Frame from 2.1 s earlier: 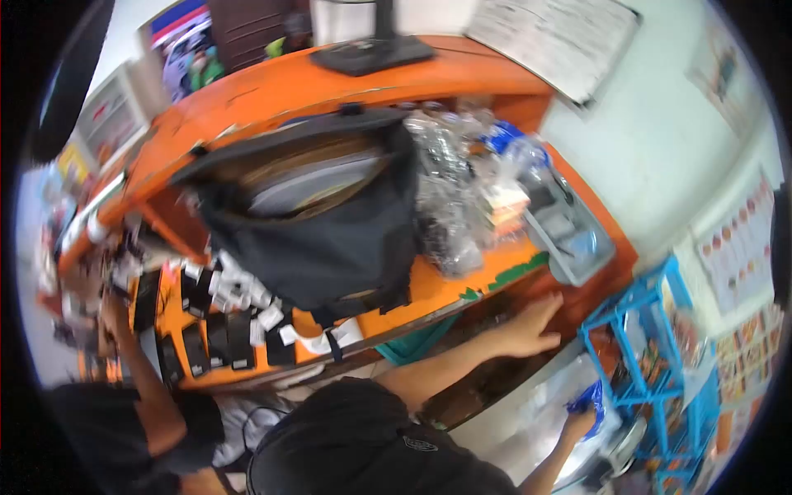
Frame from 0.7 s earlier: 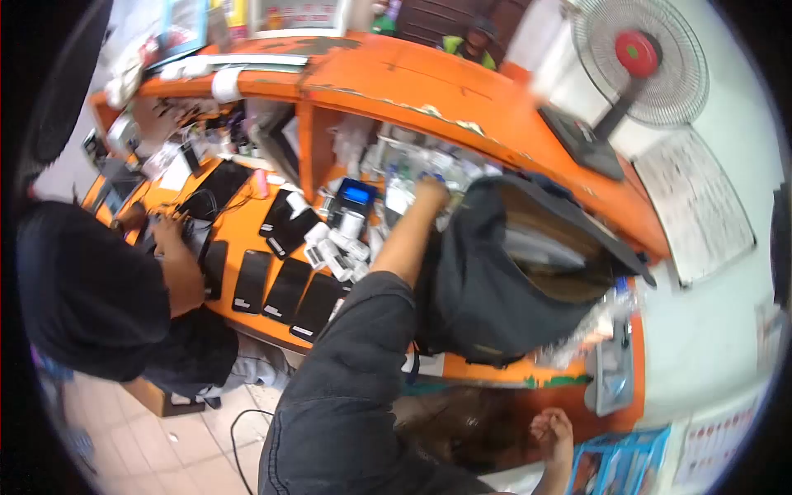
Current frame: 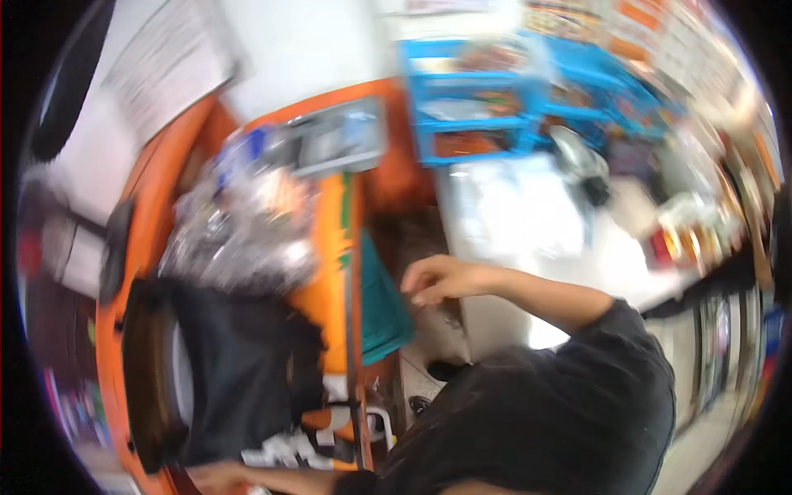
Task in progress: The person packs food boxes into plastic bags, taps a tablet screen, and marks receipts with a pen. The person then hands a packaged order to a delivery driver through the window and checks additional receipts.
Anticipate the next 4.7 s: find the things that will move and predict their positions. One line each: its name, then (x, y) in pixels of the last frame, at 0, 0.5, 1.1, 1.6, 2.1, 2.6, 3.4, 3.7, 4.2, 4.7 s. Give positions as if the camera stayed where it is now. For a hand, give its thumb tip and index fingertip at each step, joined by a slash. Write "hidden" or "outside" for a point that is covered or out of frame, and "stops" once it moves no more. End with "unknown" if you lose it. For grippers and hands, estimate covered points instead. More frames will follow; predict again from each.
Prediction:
white printed receipt: hidden hidden (689, 194) (637, 253) (596, 283) (601, 279) (601, 279) (604, 267) (609, 251) (608, 251)
light blue pen: hidden (587, 225) (587, 225) (587, 225) (587, 225) (587, 225) (587, 225) (616, 217) (637, 249) (626, 262)
left hand: (186, 398)/(182, 401) (545, 301)/(522, 276) (658, 235)/(658, 231) (641, 248)/(629, 237) (593, 289)/(591, 273) (600, 284)/(596, 269) (598, 286)/(594, 268) (603, 277)/(600, 258) (609, 262)/(604, 240) (607, 265)/(604, 240)
right hand: (417, 300)/(412, 295) (619, 253)/(619, 253) (692, 201)/(696, 198) (645, 262)/(644, 246) (636, 294)/(636, 288) (611, 229)/(606, 225) (614, 238)/(609, 230) (626, 228)/(625, 223) (630, 240)/(627, 243) (617, 254)/(618, 254)

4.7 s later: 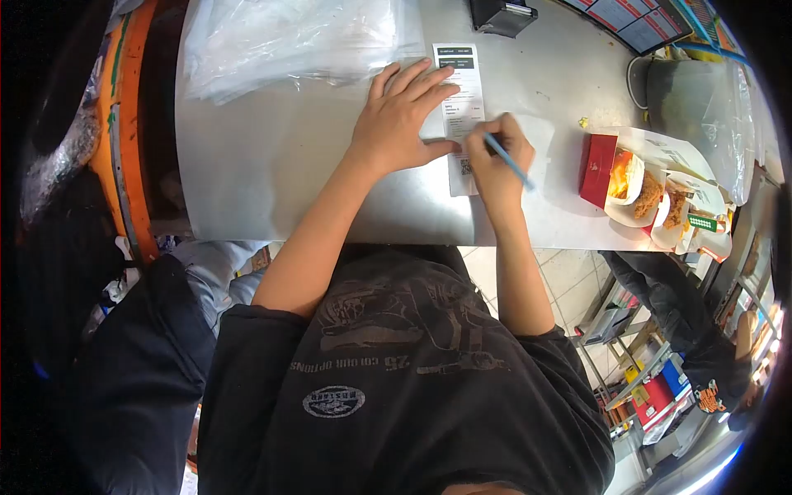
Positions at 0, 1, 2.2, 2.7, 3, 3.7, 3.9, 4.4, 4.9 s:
white printed receipt: (462, 116) (435, 139) hidden (432, 150) (432, 152) (423, 135) (447, 104) (442, 90) (442, 90)
light blue pen: (505, 157) (603, 190) (474, 198) (463, 195) (469, 207) (448, 170) (452, 126) hidden hidden
red and white meal box with chicken, rice and omelette: (627, 178) (550, 148) (547, 125) (547, 125) (547, 125) (561, 133) (553, 127) (447, 197) (447, 221)
red and white meal box with chicken, rice and sauce packet: (674, 208) (631, 197) (630, 184) stops
left hand: (448, 144)/(455, 92) (422, 167)/(423, 123) unknown
right hand: (478, 134)/(482, 137) (600, 195)/(607, 184) (450, 174)/(461, 185) (445, 182)/(454, 191) (447, 189)/(455, 198) (515, 165)/(518, 171) (590, 187)/(589, 197) (494, 249)/(517, 228) (570, 172)/(572, 145)

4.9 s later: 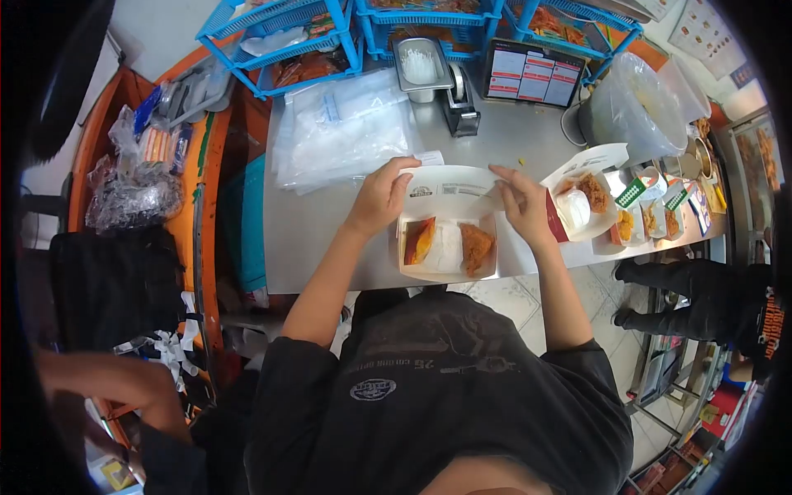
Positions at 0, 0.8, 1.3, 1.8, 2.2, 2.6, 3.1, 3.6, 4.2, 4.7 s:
red and white meal box with chicken, rice and omelette: (448, 240) (446, 248) (445, 247) (450, 231) (449, 230) (449, 231) (451, 231) (450, 224) stops
red and white meal box with chicken, rice and sauce packet: (582, 202) (582, 202) (582, 202) (582, 202) (582, 202) (582, 202) (582, 202) (582, 197) (479, 209) (456, 226)
left hand: (410, 176)/(415, 168) (406, 250)/(389, 248) (416, 283)/(420, 260) (451, 267)/(455, 262) (452, 263)/(459, 252) (452, 269)/(452, 262) (463, 266)/(457, 260) (558, 217)/(552, 199) (419, 232)/(423, 220) (378, 220)/(383, 209)
right hand: (500, 185)/(494, 170) (485, 252)/(506, 233) (484, 280)/(481, 249) (478, 123)/(476, 128) (471, 126)/(475, 129) (488, 252)/(503, 221) (477, 271)/(510, 237) (604, 184)/(608, 188) (531, 191)/(530, 188) (549, 205)/(550, 201)

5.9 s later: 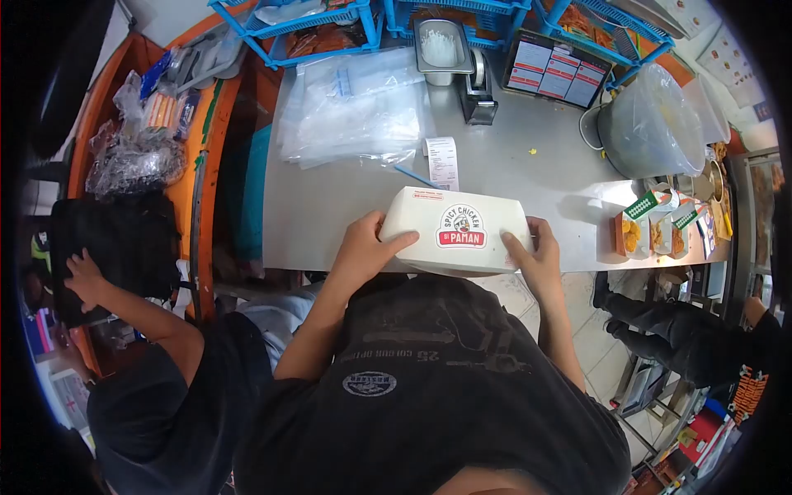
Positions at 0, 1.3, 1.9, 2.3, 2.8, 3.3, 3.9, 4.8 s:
white printed receipt: (442, 163) (442, 163) (442, 163) (442, 163) (442, 163) (442, 163) (400, 80) (457, 164)
left hand: (411, 235)/(394, 231) (458, 272)/(452, 268) (458, 269)/(452, 266) (457, 269)/(454, 263) (456, 263)/(468, 253) (424, 186)/(425, 175) (392, 91)/(402, 44) (455, 161)/(427, 110)
right hand: (507, 236)/(523, 221) (522, 247)/(525, 216) (487, 101)/(485, 109) (551, 162)/(547, 156) (474, 267)/(527, 241) (483, 271)/(487, 265) (484, 90)/(483, 99) (485, 115)/(501, 81)

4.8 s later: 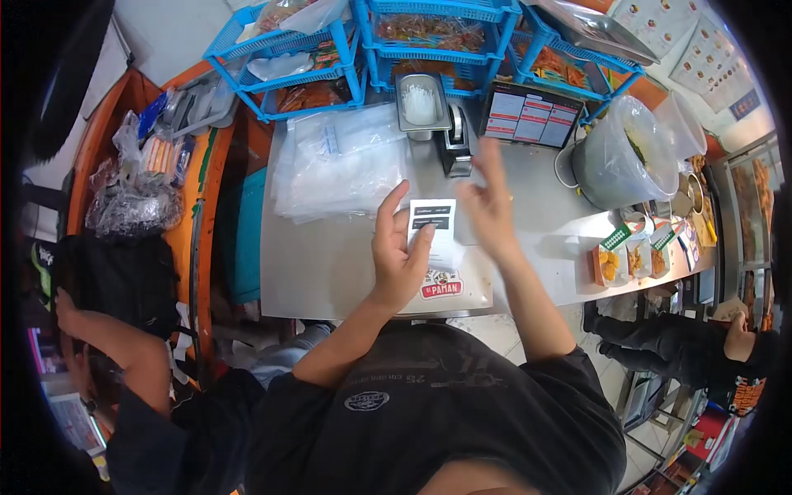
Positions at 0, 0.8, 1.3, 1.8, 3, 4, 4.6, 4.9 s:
white printed receipt: (433, 233) (396, 240) (442, 236) (444, 264) (424, 267) (513, 242) stops
red and white meal box with chicken, rice and omelette: (459, 319) (459, 319) (459, 319) (459, 319) (503, 293) hidden (450, 237) (450, 237)
red and white meal box with chicken, rice and sauce packet: (450, 282) (450, 282) (450, 282) (450, 282) (460, 279) (499, 246) stops
left hand: (432, 229)/(406, 184) (388, 231)/(369, 207) (406, 223)/(368, 188) (385, 269)/(371, 253) (465, 312)/(502, 269) (342, 193)/(373, 189) (168, 211)/(187, 169) (303, 185)/(300, 167)
right hand: (459, 182)/(473, 147) (462, 167)/(465, 175) (478, 270)/(478, 186) (491, 265)/(491, 218) (508, 272)/(517, 245) (392, 268)/(395, 217) (237, 197)/(242, 180) (317, 141)/(320, 157)

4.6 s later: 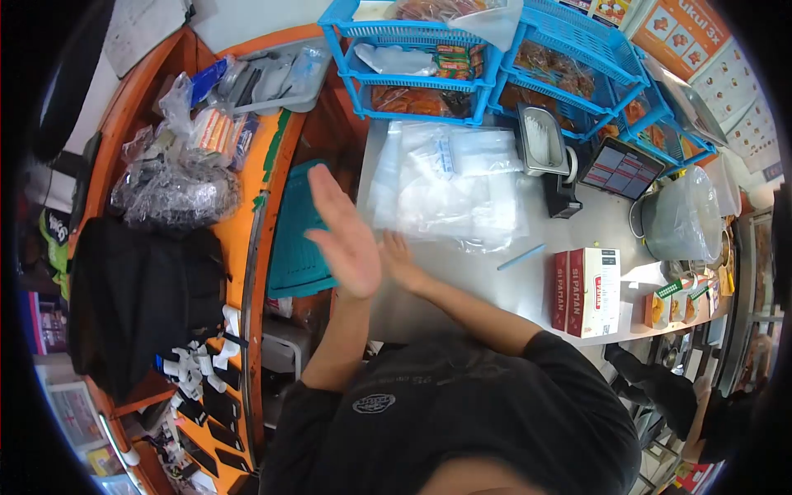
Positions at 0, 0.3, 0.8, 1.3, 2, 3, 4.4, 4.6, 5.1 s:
clear plastic bag: hidden (438, 184) (450, 198) (454, 189) (543, 241) (526, 332) (484, 287) (448, 279) (454, 279)
left hand: (306, 235)/(317, 170) (428, 207)/(426, 185) (438, 210)/(433, 203) (449, 210)/(442, 171) (535, 249)/(542, 244) (532, 323)/(518, 327) (462, 262)/(458, 248) (393, 246)/(375, 226) (425, 306)/(412, 262)
right hand: (383, 220)/(372, 192) (454, 162)/(451, 180) (453, 206)/(464, 204) (476, 157)/(476, 161) (535, 274)/(535, 238) (531, 294)/(527, 319) (516, 247)/(521, 233) (501, 298)/(498, 256) (476, 267)/(470, 252)

